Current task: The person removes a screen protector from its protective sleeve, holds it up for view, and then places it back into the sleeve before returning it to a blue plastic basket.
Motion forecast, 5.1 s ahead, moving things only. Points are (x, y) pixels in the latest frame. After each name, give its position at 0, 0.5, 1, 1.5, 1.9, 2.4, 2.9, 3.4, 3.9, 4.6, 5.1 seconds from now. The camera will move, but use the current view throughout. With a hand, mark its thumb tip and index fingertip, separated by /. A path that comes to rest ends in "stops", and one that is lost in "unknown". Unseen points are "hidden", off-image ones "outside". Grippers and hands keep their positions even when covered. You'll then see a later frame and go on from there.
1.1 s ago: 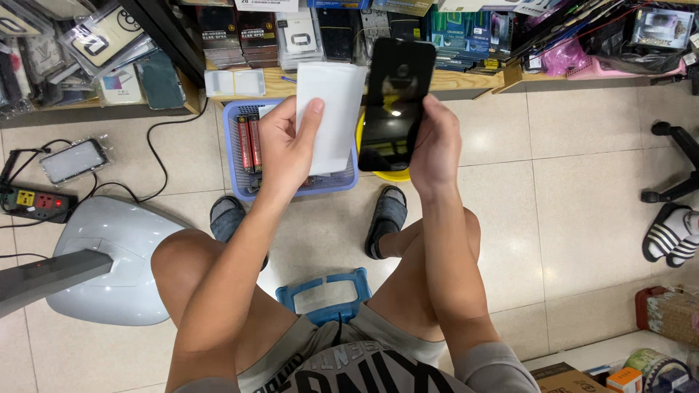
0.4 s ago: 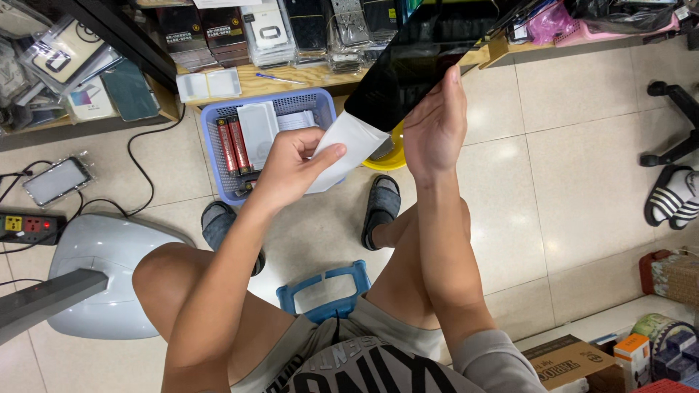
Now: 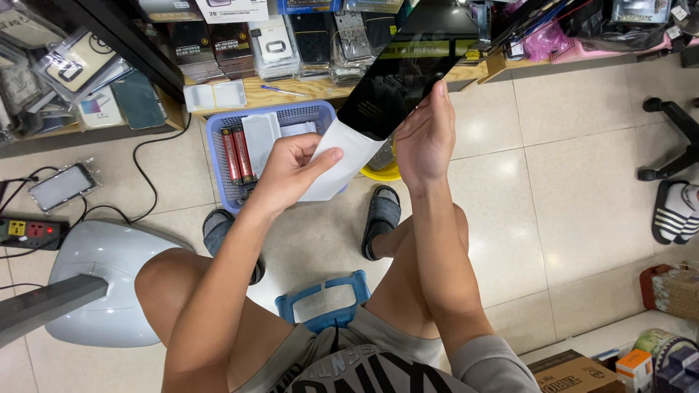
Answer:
black glass screen protector: (406, 66) (409, 65) (407, 69) (397, 70) (382, 78) (349, 99) (341, 104) hidden hidden hidden hidden
white protective sleeve: (339, 159) (339, 161) (340, 162) (339, 166) (341, 162) (336, 158) (328, 156) (323, 153) (318, 167) (293, 154) (287, 159)
left hand: (338, 155)/(339, 154) (335, 155)/(335, 155) (337, 154)/(338, 154) (339, 155)/(338, 154) (339, 151)/(340, 148) (332, 141)/(333, 136) (330, 140)/(333, 137) (320, 135)/(323, 132) (321, 134)/(320, 130) (284, 127)/(264, 101) (269, 123)/(269, 113)
right hand: (442, 85)/(418, 69) (444, 84)/(423, 67) (445, 83)/(423, 67) (435, 88)/(413, 73) (415, 90)/(396, 76) (380, 102)/(362, 88) (359, 112)/(359, 89) (329, 134)/(336, 106) (333, 130)/(329, 121) (313, 147)/(313, 152) (304, 161)/(303, 138)

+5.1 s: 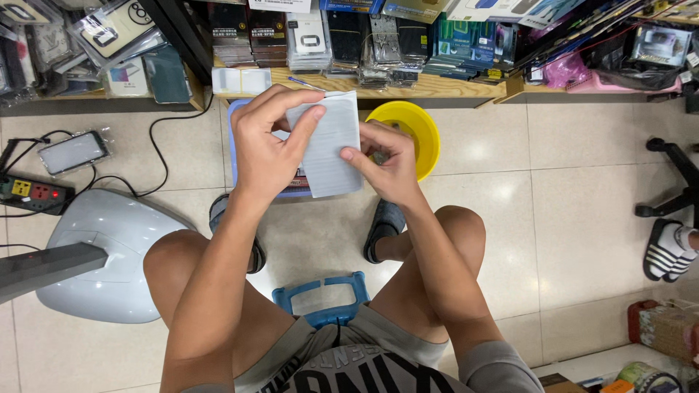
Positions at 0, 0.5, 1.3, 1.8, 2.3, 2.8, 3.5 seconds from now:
white protective sleeve: (329, 144) (311, 134) (286, 142) (286, 141) (284, 139) (284, 133) (299, 120)
stack of white sleeves: hidden hidden hidden hidden (286, 137) (278, 135) (302, 119)
left hand: (322, 104)/(325, 94) (277, 85)/(278, 69) (379, 177)/(390, 170) (377, 172)/(384, 164) (377, 183)/(384, 167) (388, 183)/(394, 169) (351, 136)/(347, 103)
right hand: (340, 149)/(343, 126) (328, 134)/(327, 113) (298, 143)/(300, 134) (279, 148)/(312, 136) (272, 154)/(296, 146) (294, 156)/(301, 140) (298, 142)/(310, 133)

